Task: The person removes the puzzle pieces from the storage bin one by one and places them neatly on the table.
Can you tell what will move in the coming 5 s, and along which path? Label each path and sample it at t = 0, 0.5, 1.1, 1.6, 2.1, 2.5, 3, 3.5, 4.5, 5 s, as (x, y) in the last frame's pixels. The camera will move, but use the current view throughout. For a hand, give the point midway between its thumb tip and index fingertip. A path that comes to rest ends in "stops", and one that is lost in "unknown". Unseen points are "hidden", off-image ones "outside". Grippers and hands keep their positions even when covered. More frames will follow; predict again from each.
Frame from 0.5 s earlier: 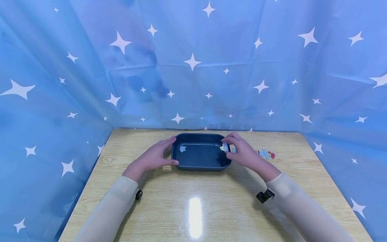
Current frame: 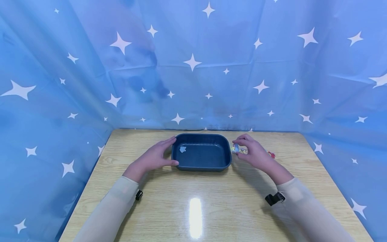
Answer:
blue and yellow puzzle piece: (236, 149) (247, 149) (262, 149) (274, 150) (279, 153) (280, 155) stops
right hand: (239, 148) (251, 148) (266, 148) (277, 149) (282, 151) (285, 155) (285, 157) (285, 157) (265, 146) (233, 141)

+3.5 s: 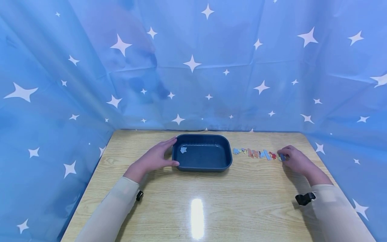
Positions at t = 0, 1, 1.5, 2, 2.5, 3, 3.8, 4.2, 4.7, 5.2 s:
right hand: (286, 157) (265, 146) (234, 141) (208, 145) (193, 149) (187, 150) (187, 151) (187, 152) (189, 154) (189, 155)

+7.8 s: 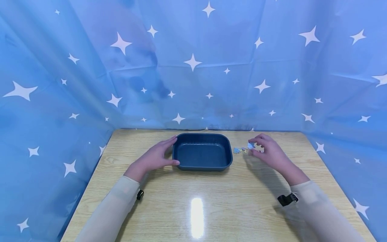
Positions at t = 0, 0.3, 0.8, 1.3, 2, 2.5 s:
light blue puzzle piece: (250, 146) (258, 146) (268, 148) (281, 151) (289, 155) (288, 157)
right hand: (255, 147) (262, 147) (273, 149) (284, 151) (293, 155) (293, 157)

